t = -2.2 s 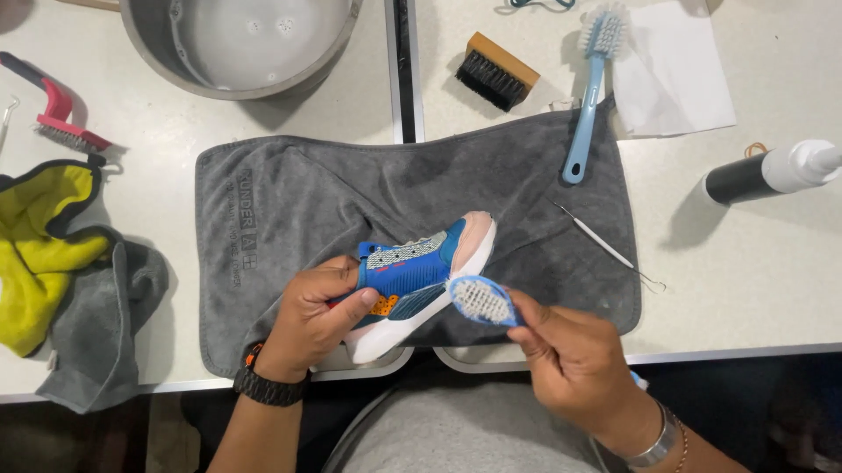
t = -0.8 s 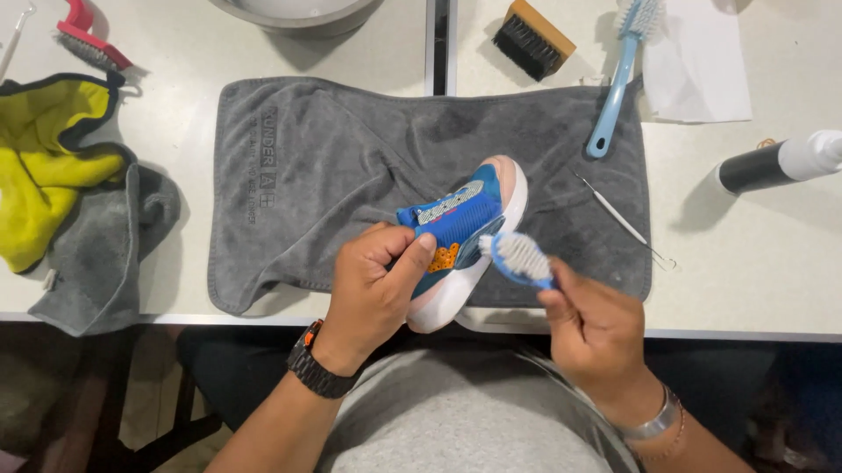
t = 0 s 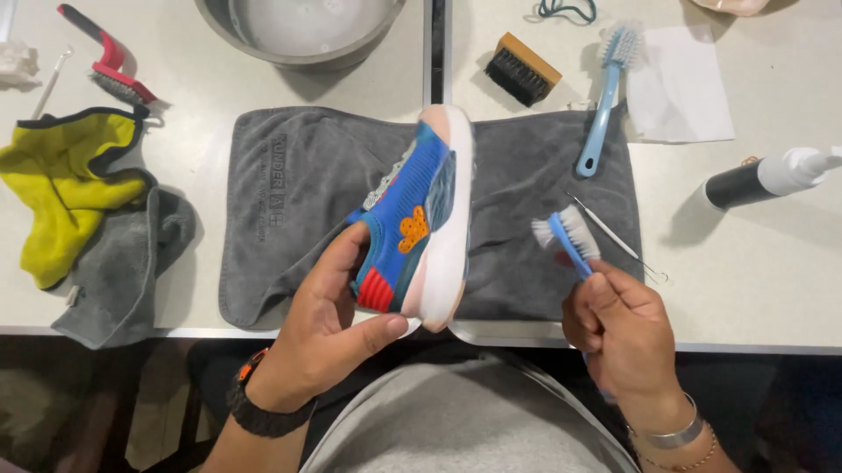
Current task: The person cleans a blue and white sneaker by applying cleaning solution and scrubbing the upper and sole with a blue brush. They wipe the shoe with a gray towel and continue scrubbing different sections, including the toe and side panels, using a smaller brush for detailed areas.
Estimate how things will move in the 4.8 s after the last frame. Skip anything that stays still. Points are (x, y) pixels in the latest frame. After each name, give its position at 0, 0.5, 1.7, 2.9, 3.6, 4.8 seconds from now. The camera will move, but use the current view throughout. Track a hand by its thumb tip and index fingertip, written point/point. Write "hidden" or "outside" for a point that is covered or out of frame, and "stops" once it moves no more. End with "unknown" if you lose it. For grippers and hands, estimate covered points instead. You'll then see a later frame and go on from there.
blue and white sneaker: (414, 217) (425, 243) (432, 252) (431, 240) (450, 248) (444, 248)
blue double-ended scrub brush: (585, 269) (555, 292) (566, 290) (548, 318) (518, 331) (510, 310)
left hand: (401, 319)/(378, 217) (424, 284)/(418, 281) (460, 264)/(442, 268) (451, 257)/(434, 264) (396, 264)/(393, 278) (413, 280)/(371, 299)
right hand: (592, 274)/(590, 315) (554, 301)/(549, 330) (561, 300)/(554, 264) (541, 335)/(530, 291) (514, 329)/(501, 308) (501, 321)/(494, 302)

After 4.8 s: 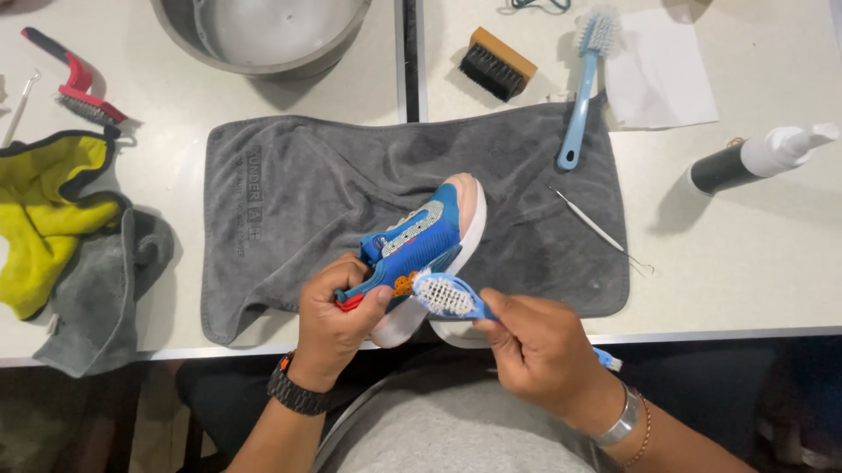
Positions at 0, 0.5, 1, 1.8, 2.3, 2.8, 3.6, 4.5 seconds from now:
blue double-ended scrub brush: (489, 313) (533, 223) (527, 190) (485, 326) (467, 337) (539, 283) (477, 326) (467, 343)
left hand: (390, 287)/(348, 309) (377, 273)/(342, 304) (381, 280)/(347, 310) (371, 276)/(352, 311) (363, 280)/(358, 315) (353, 274)/(351, 323) stops
right hand: (481, 324)/(475, 304) (523, 232)/(521, 248) (520, 193)/(519, 220) (478, 340)/(468, 312) (464, 353)/(461, 319) (531, 292)/(529, 273) (464, 339)/(463, 314) (452, 353)/(451, 327)

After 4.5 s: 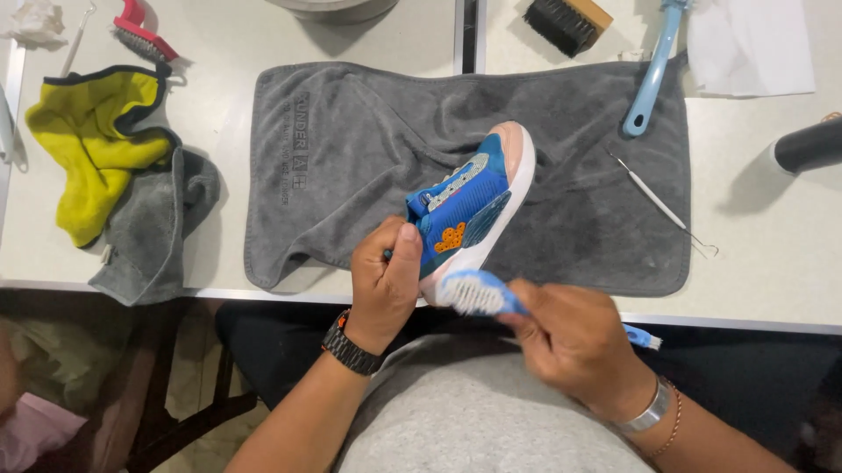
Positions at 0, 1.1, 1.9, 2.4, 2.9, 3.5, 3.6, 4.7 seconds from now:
blue and white sneaker: (471, 208) (461, 217) (446, 210) (447, 208) (447, 211) (448, 211) (453, 211) (230, 199)
blue double-ended scrub brush: (518, 306) (585, 238) (592, 181) (586, 157) (587, 145) (581, 158) (630, 125) (605, 189)
gray towel with printed logo: (441, 158) (441, 158) (441, 158) (441, 158) (441, 158) (441, 158) (441, 158) (507, 179)
left hand: (410, 227)/(407, 267) (410, 229)/(398, 268) (417, 234)/(422, 213) (411, 227)/(418, 238) (411, 228)/(418, 238) (411, 228)/(420, 240) (412, 228)/(417, 245) (186, 227)/(211, 224)
right hand: (501, 315)/(501, 289) (563, 244)/(566, 258) (578, 190)/(576, 216) (566, 170)/(575, 199) (570, 158)/(572, 184) (572, 163)/(554, 171) (617, 139)/(607, 133) (350, 232)/(368, 227)

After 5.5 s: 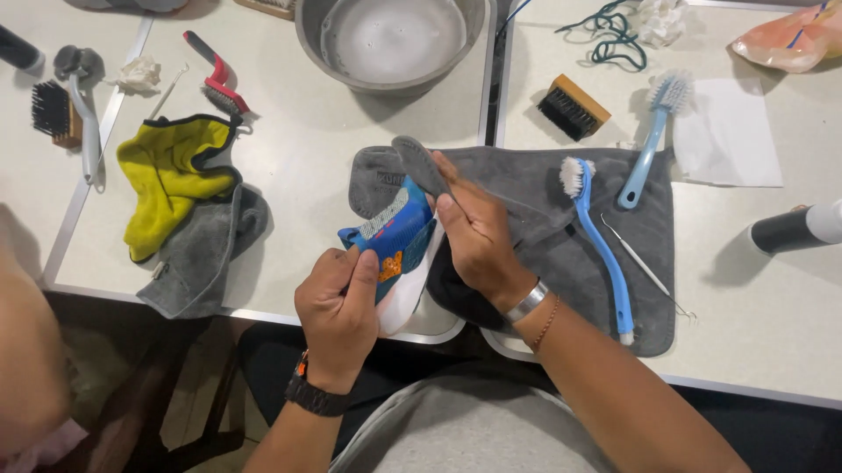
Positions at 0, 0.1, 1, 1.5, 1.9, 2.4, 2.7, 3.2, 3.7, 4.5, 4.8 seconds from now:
blue and white sneaker: (395, 247) (388, 248) (358, 203) (368, 240) (356, 206) (390, 277) (386, 290) (381, 270) (343, 198) (276, 233) (418, 238)
gray towel with printed logo: (539, 236) (531, 241) (519, 239) (518, 239) (511, 241) (543, 244) (549, 245) (545, 246) (515, 246) (503, 247) (525, 246)
left hand: (363, 255)/(376, 259) (358, 246)/(373, 260) (355, 230)/(365, 224) (351, 240)/(358, 228) (342, 229)/(354, 270) (349, 287)/(364, 276) (336, 302)/(357, 289) (339, 287)/(354, 277) (331, 244)/(346, 272) (236, 300)/(259, 302) (374, 302)/(378, 296)
right hand: (441, 194)/(419, 170) (429, 227)/(411, 188) (406, 310)/(387, 266) (412, 271)/(387, 235) (403, 348)/(373, 314) (450, 203)/(449, 234) (480, 201)/(477, 243) (454, 259)/(453, 196) (415, 309)/(390, 275) (401, 287)/(383, 266) (452, 294)/(435, 276)

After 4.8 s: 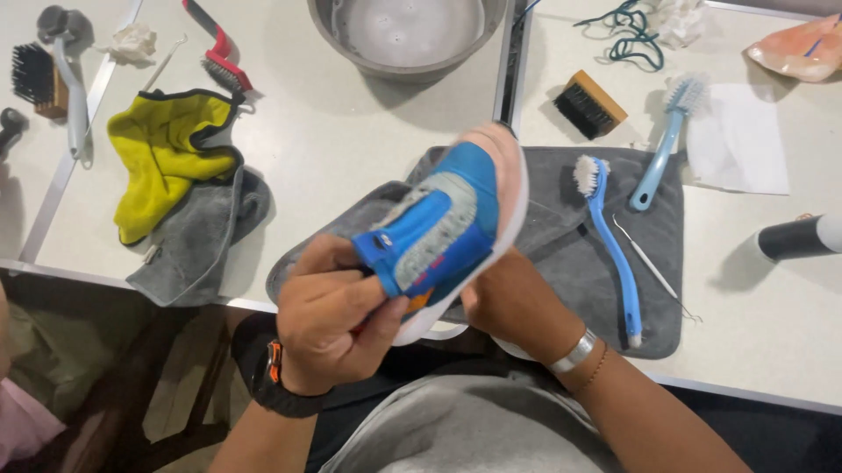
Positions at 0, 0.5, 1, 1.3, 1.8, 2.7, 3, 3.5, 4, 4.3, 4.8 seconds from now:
blue and white sneaker: (447, 230) (498, 292) (521, 264) (504, 264) (485, 263) (493, 238) (492, 242) (500, 249) (521, 250) (501, 252) (488, 243)
blue double-ended scrub brush: (613, 250) (613, 250) (613, 250) (632, 249) (608, 238) (623, 297) (623, 299) (625, 302) (657, 307) (660, 311) (705, 289)
gray towel with printed logo: (539, 243) (505, 201) (514, 209) stops
left hand: (400, 296)/(402, 289) (450, 367)/(450, 354) (468, 286)/(480, 273) (448, 245)/(460, 229) (442, 276)/(454, 206) (458, 244)/(437, 204) (438, 246)/(437, 231) (442, 255)/(441, 254) (508, 272)/(471, 248) (502, 268)/(473, 268) (497, 283)/(473, 243)
right hand: (462, 289)/(446, 270) (446, 216)/(384, 170) (600, 270)/(605, 224) (639, 301)/(644, 261) (606, 262)/(613, 227) (633, 295)/(610, 288) (631, 295)/(609, 290) (634, 297)/(610, 291) (665, 316)/(651, 290) (666, 315)/(650, 296) (700, 302)/(694, 290)

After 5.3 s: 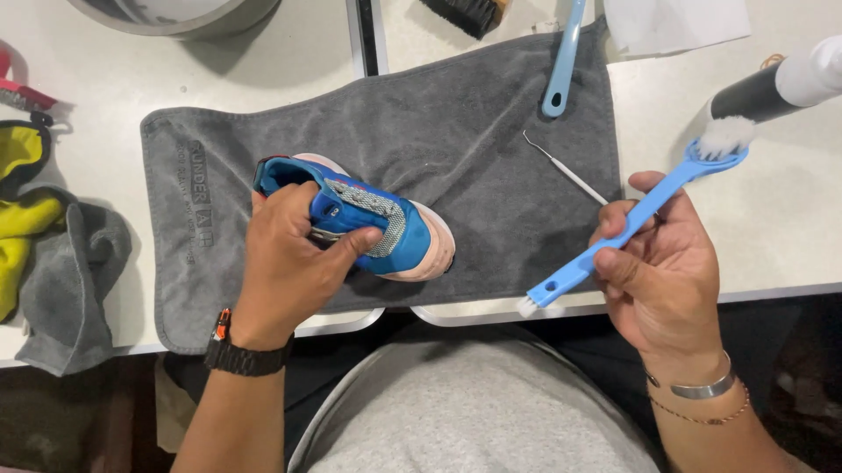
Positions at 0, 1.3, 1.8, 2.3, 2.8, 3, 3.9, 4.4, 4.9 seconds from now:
blue and white sneaker: (362, 221) (338, 206) (344, 204) (342, 208) (343, 206) (346, 205) (345, 200) (344, 204) (348, 208)
blue double-ended scrub brush: (634, 223) (590, 185) (579, 170) (504, 175) stops
black and white foam pump bottle: (779, 87) (779, 87) (779, 87) (779, 87) (802, 92) (552, 239) (502, 246) (773, 114) (737, 123)
left hand: (377, 230)/(333, 237) (358, 214)/(318, 215) (366, 206)/(303, 218) (363, 211)/(308, 218) (368, 211)/(309, 219) (368, 208)/(309, 216) (372, 208)/(312, 215) (364, 210)/(299, 221) (369, 211)/(310, 218)
right hand: (597, 255)/(635, 186) (511, 249)/(571, 177) (544, 221)/(570, 150) (610, 155)/(660, 115) (780, 70)/outside (527, 255)/(562, 174) (475, 268)/(507, 177) (716, 110)/outside (526, 220)/(536, 204)

